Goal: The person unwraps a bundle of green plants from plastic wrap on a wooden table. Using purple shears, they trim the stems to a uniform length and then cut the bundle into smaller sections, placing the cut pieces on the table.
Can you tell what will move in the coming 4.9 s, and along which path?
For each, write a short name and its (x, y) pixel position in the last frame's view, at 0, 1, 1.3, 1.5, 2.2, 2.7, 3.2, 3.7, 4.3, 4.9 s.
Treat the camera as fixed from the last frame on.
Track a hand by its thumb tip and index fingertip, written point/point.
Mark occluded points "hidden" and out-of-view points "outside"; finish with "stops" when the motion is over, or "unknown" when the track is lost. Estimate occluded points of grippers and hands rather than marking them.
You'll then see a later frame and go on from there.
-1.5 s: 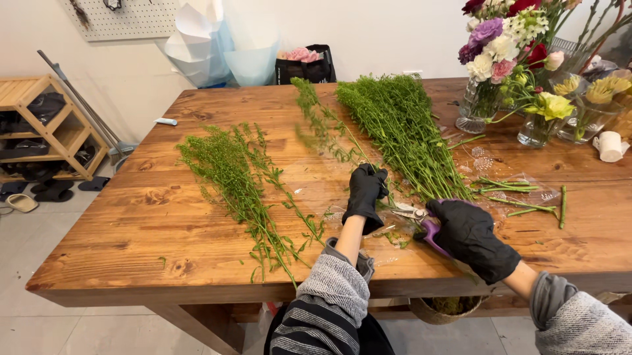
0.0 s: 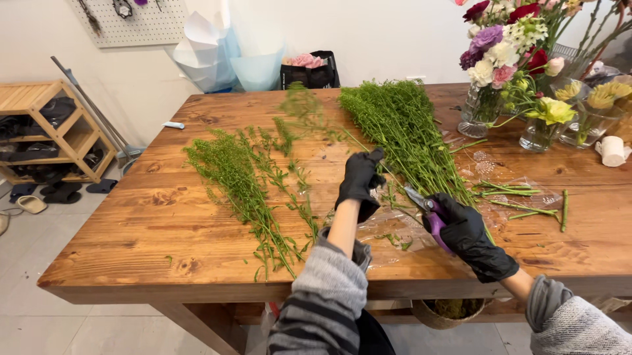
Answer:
purple-handled shears: (431, 215) (443, 231) (442, 226) (447, 217) (440, 220) (437, 231) (435, 229) (435, 228) (451, 204) (430, 222)
long leafy green stem: (351, 141) (339, 138) (332, 147) (325, 155) (331, 166) (332, 171) (335, 167) (332, 168) (330, 166) (331, 159)
left hand: (391, 149)/(386, 164) (376, 138)/(367, 140) (371, 145)/(361, 149) (363, 152)/(359, 154) (358, 162)/(372, 169) (361, 172)/(376, 180) (368, 171)/(379, 177) (364, 172)/(377, 176) (369, 171)/(371, 173) (364, 165)/(375, 173)
right hand: (431, 217)/(434, 194) (442, 235)/(445, 223) (439, 231)/(445, 218) (444, 226)/(449, 210) (437, 226)/(446, 219) (433, 233)/(444, 226) (427, 232)/(440, 226) (425, 226)/(441, 218) (436, 221)/(437, 201) (420, 241)/(422, 214)

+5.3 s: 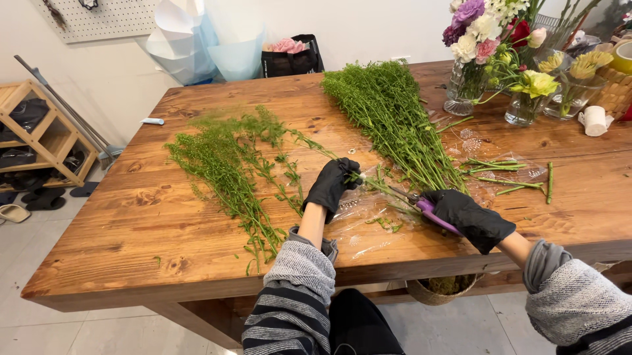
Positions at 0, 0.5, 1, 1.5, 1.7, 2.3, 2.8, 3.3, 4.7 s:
purple-handled shears: (423, 205) (436, 185) (437, 170) (424, 216) (452, 198) (445, 223) (415, 200) (432, 175) (432, 220)
long leafy green stem: (318, 149) (260, 153) hidden hidden hidden hidden hidden hidden hidden
leafy green sprig: hidden hidden hidden (363, 141) (363, 143) (363, 142) (346, 113) outside hidden
left hand: (357, 155)/(363, 161) (296, 161)/(283, 168) (382, 155)/(375, 158) (389, 147)/(388, 147) (389, 150)/(389, 147) (391, 153)/(393, 152) (348, 106)/(360, 106) (148, 6)/outside (396, 155)/(393, 157)
right hand: (419, 230)/(417, 209) (432, 189)/(435, 181) (430, 178)/(437, 158) (414, 228)/(410, 195) (437, 212)/(436, 186) (441, 227)/(441, 205) (413, 209)/(413, 189) (422, 188)/(423, 182) (422, 221)/(422, 200)

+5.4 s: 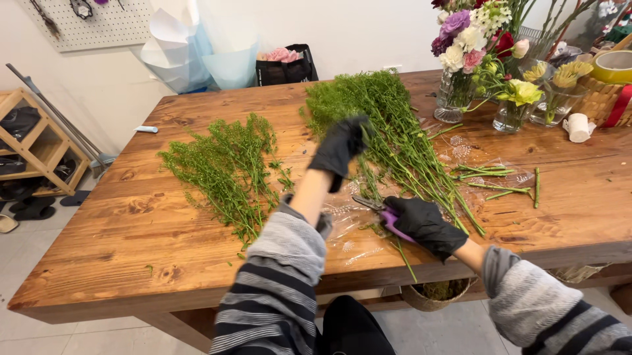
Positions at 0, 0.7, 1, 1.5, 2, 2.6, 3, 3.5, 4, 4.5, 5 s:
purple-handled shears: (386, 214) (411, 198) (412, 184) (393, 177) (412, 184) (373, 218) (430, 184) (425, 202) (452, 180) (433, 213) (426, 231)
leafy green sprig: (355, 133) (167, 75) (139, 93) (292, 160) (272, 149) (274, 146) (250, 159) hidden hidden hidden hidden
left hand: (368, 111)/(375, 115) (84, 38)/(108, 34) (129, 54)/(145, 51) (372, 170)/(370, 152) (305, 132)/(317, 125) (313, 137)/(327, 144) (279, 176)/(270, 187) (364, 188)/(351, 182) (388, 140)/(399, 152) (388, 157)/(378, 152) (389, 160)/(379, 155)
right hand: (384, 223)/(383, 203) (405, 200)/(406, 199) (406, 192)/(412, 193) (383, 184)/(392, 175) (404, 196)/(408, 193) (379, 204)/(380, 206) (425, 185)/(422, 192) (413, 220)/(419, 198) (427, 194)/(429, 178) (418, 227)/(427, 215) (424, 236)/(426, 219)

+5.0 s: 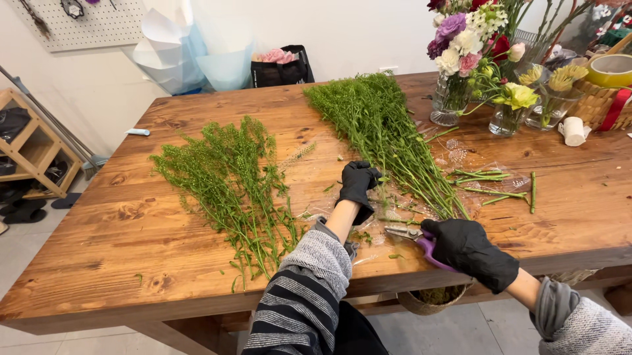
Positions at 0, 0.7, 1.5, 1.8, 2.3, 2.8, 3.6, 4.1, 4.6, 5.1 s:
purple-handled shears: (423, 238) (381, 204) (406, 185) (407, 189) (408, 195) (404, 210) (415, 211) (406, 207) (396, 214) (392, 202)
leafy green sprig: (363, 150) (312, 61) (52, 85) hidden hidden hidden hidden hidden hidden hidden
leafy green sprig: hidden hidden hidden hidden (315, 143) (322, 145) (319, 121) (317, 125) (188, 113) hidden
leafy green sprig: hidden hidden hidden hidden hidden hidden hidden hidden (314, 166) (316, 134)
left hand: (385, 166)/(375, 160) (248, 53)/(250, 43) outside/(1, 86) (235, 198)/(240, 181) (355, 143)/(358, 143) (362, 156)/(360, 159) (374, 151)/(377, 155) (369, 149)/(375, 152) (265, 168)/(267, 175) (334, 185)/(331, 187)
right hand: (420, 243)/(422, 225) (379, 206)/(379, 195) (402, 187)/(405, 175) (395, 189)/(390, 185) (394, 210)/(395, 186) (402, 219)/(408, 202) (417, 223)/(414, 201) (406, 214)/(411, 205) (387, 236)/(387, 213) (393, 212)/(391, 196)

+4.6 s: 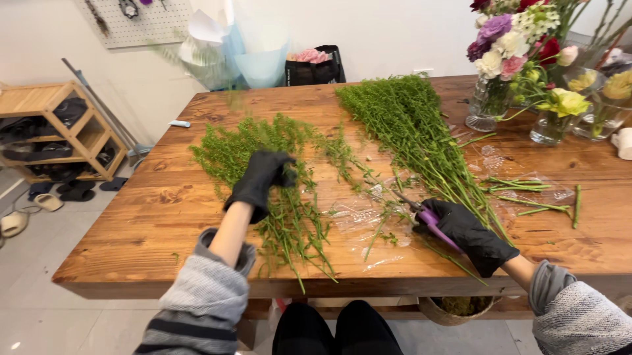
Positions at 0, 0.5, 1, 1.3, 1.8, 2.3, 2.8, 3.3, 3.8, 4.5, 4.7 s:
purple-handled shears: (425, 214) (421, 201) (428, 211) (449, 204) (428, 214) (430, 211) (403, 218) (405, 220) (449, 219) (439, 224) (442, 218)
leafy green sprig: (346, 160) (349, 129) (357, 94) (354, 126) (353, 118) (327, 111) (238, 105) hidden hidden hidden hidden
thin sparse green stem: hidden hidden hidden hidden hidden (379, 170) (379, 170) (370, 170) (337, 149) (336, 164) (342, 162)
left hand: (299, 159)/(300, 166) (364, 179)/(361, 181) (404, 146)/(410, 152) (384, 144)/(395, 160) (383, 145)/(396, 162) (353, 140)/(362, 157) (269, 147)/(271, 165) (402, 191)/(403, 201) (362, 148)/(371, 152) (366, 169)/(371, 173) (367, 167)/(376, 172)
right hand: (413, 235)/(415, 212) (421, 211)/(421, 194) (424, 216)/(425, 193) (442, 211)/(445, 193) (429, 221)/(432, 209) (427, 218)/(429, 207) (403, 223)/(401, 207) (401, 226)/(400, 202) (434, 227)/(438, 208) (439, 230)/(443, 220) (438, 225)/(442, 214)

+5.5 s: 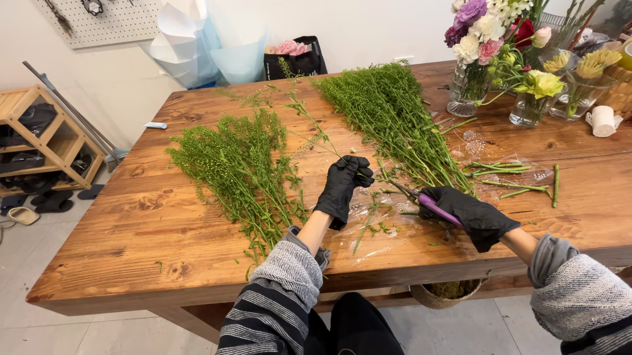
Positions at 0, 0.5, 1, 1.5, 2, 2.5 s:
purple-handled shears: (425, 200) (427, 206) (439, 199) (441, 208) (440, 203) (429, 199)
thin sparse green stem: (331, 145) (337, 151) (327, 159) (322, 155) (320, 157) (312, 156)
left hand: (363, 152)/(373, 156) (370, 159)/(378, 162) (355, 161)/(362, 165) (347, 148)/(353, 148) (350, 150)/(360, 152) (344, 160)/(349, 161)
right hand: (415, 217)/(414, 206) (421, 225)/(422, 207) (433, 216)/(432, 207) (446, 213)/(417, 195) (443, 219)/(420, 192) (446, 221)/(428, 190)

